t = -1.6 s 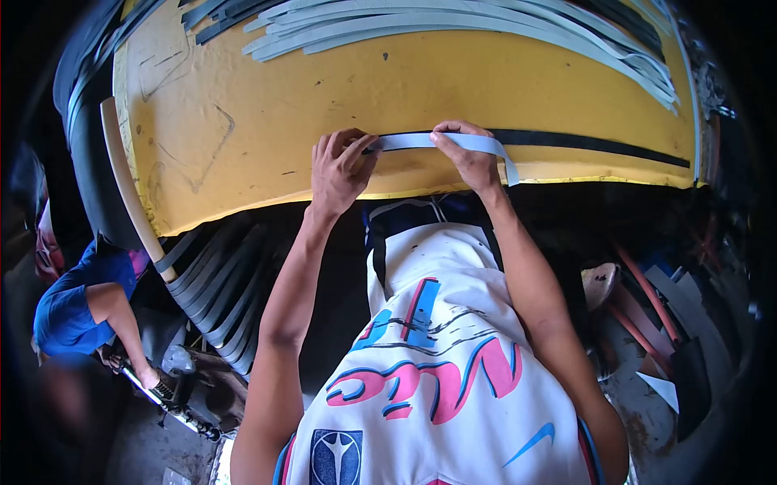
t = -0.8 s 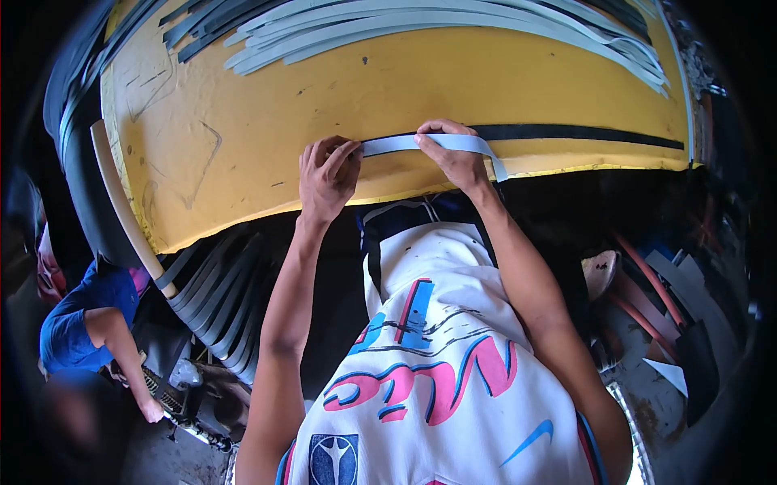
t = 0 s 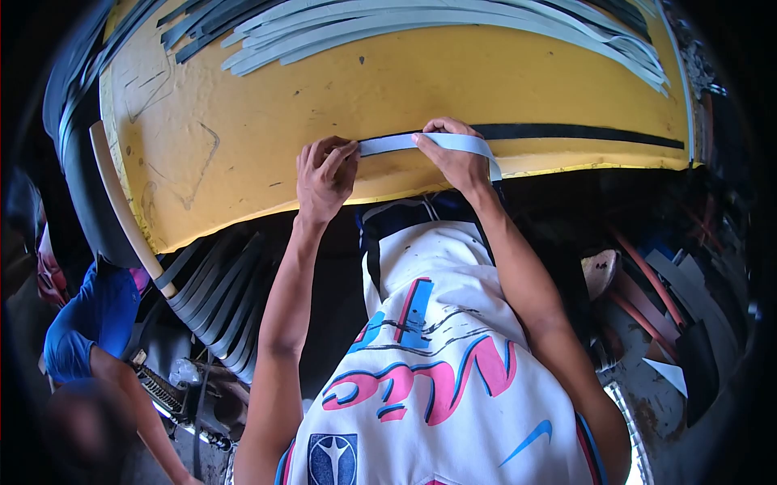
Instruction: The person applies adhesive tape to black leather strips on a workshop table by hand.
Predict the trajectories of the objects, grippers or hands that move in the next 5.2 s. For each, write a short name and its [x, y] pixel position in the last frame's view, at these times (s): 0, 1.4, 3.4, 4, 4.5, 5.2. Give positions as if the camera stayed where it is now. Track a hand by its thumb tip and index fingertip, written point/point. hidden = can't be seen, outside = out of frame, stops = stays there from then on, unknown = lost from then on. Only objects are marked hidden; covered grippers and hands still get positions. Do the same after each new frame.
light grey tape strip: [474, 143] [471, 141] hidden [450, 121] [544, 145] [571, 151]

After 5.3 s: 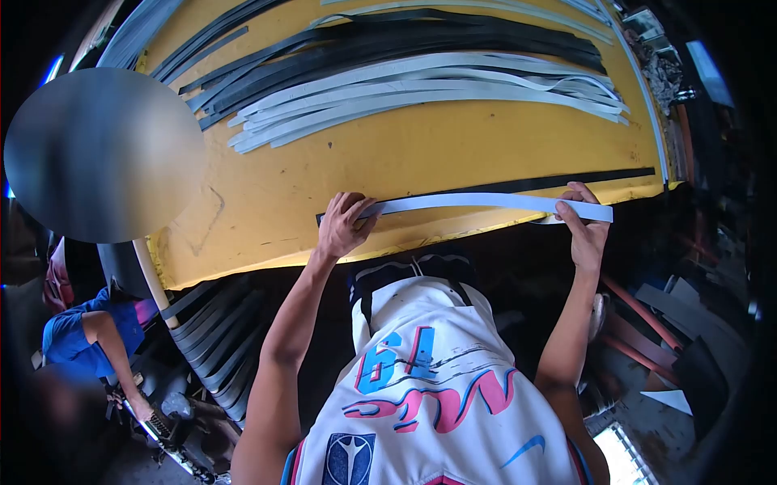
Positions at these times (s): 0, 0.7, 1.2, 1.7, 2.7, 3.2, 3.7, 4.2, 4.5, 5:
light grey tape strip: [498, 200] [488, 194] [488, 195] [495, 194] [497, 192] [501, 191] [511, 189] [516, 187] stops
left hand: [374, 214]/[373, 199] [377, 215]/[374, 205] [376, 214]/[375, 204] [411, 208]/[410, 192] [414, 208]/[413, 197] [445, 204]/[442, 190] [451, 203]/[450, 192] stops
right hand: [558, 207]/[566, 186] [553, 201]/[562, 182] [550, 201]/[559, 182] [547, 197]/[555, 180] [540, 192]/[548, 177] [535, 190]/[542, 176] [535, 190]/[542, 176] [534, 186]/[540, 179] [531, 182]/[536, 178] [529, 182]/[534, 176]

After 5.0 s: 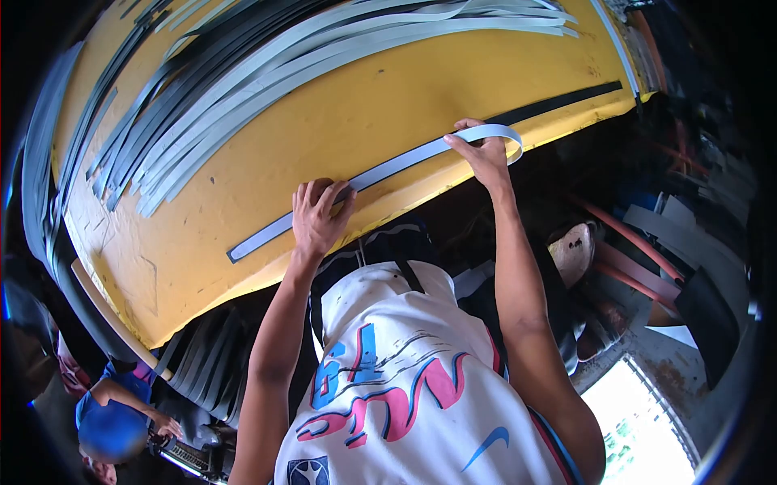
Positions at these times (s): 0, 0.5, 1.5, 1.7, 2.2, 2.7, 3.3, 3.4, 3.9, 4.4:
light grey tape strip: [437, 147] [439, 146] [440, 145] [439, 144] [439, 145] [432, 148] [428, 151] [430, 150] [448, 142] [474, 135]
right hand: [448, 138]/[456, 128] [447, 139]/[456, 129] [445, 142]/[454, 132] [445, 141]/[454, 131] [445, 141]/[454, 132] [443, 141]/[453, 130] [444, 140]/[452, 131] [444, 140]/[453, 131] [471, 133]/[466, 130] [590, 115]/[589, 101]

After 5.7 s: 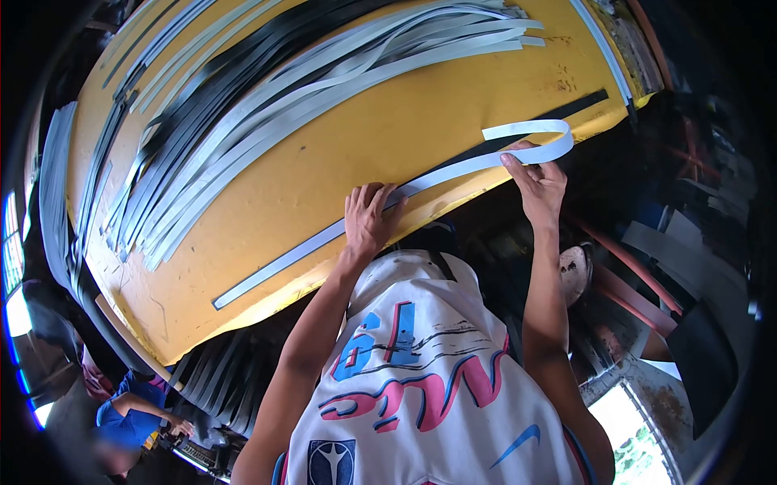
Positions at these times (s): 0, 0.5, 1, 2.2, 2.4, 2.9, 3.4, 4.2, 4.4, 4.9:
light grey tape strip: [398, 194] [405, 190] [406, 189] [427, 178] stops
left hand: [401, 203]/[394, 188] [402, 201]/[397, 189] [403, 201]/[398, 189] [427, 186]/[423, 173] [427, 186]/[424, 173] [428, 186]/[423, 174] [428, 186]/[423, 174] [428, 186]/[423, 174] [427, 186]/[423, 174] [427, 187]/[432, 174]
right hand: [506, 159]/[511, 148] [506, 154]/[512, 145] [503, 150]/[510, 142] [500, 144]/[504, 137] [498, 144]/[502, 137] stops

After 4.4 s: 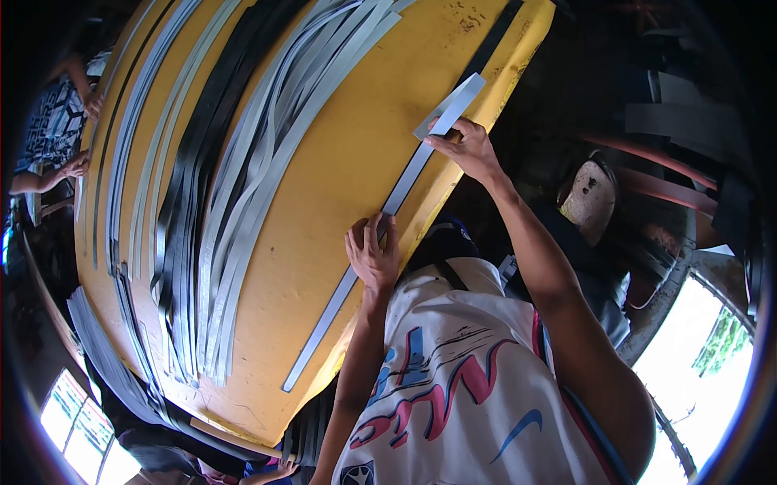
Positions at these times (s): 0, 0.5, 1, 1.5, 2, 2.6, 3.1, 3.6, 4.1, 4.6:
light grey tape strip: [382, 221] [382, 219] [378, 228] [373, 233] [384, 216] [389, 203] [389, 203] [388, 206] [389, 203] [391, 200]
left hand: [391, 221]/[379, 215] [391, 222]/[387, 210] [447, 208]/[415, 175] [404, 259]/[364, 238] [452, 177]/[414, 152] [432, 152]/[415, 134] [438, 143]/[426, 129] stops
right hand: [428, 140]/[431, 129] [428, 140]/[432, 129] [427, 139]/[434, 128] [426, 138]/[430, 127] [483, 51]/[466, 46] [492, 48]/[487, 40] [487, 49]/[484, 40] [483, 54]/[482, 46] stops

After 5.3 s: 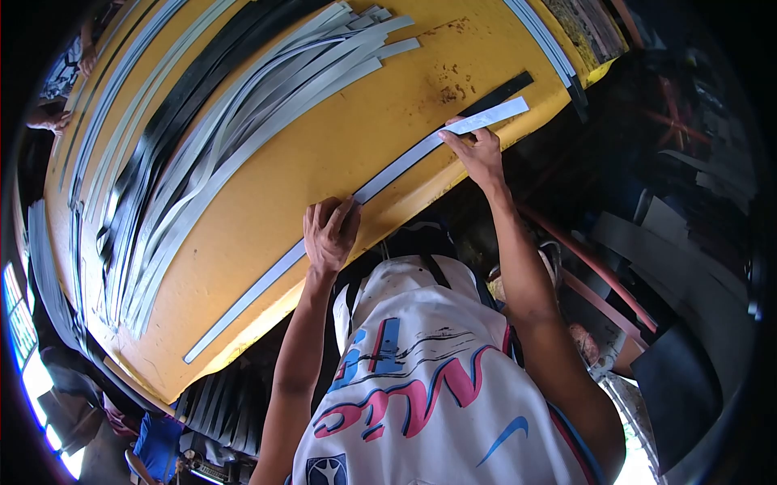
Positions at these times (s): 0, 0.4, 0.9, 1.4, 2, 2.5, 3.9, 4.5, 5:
light grey tape strip: [293, 255] [292, 255] [290, 256] [291, 256] [292, 255] [284, 262] [328, 223] [338, 214] [341, 212]
left hand: [357, 212]/[351, 199] [357, 211]/[352, 199] [356, 212]/[351, 199] [368, 205]/[361, 189] [405, 173]/[403, 155] [342, 251]/[318, 224] [441, 147]/[437, 130] stops
right hand: [442, 135]/[450, 126] [443, 135]/[451, 124] [443, 135]/[451, 125] [441, 134]/[449, 126] [441, 134]/[448, 126] [440, 136]/[448, 127] [492, 99]/[498, 88] stops

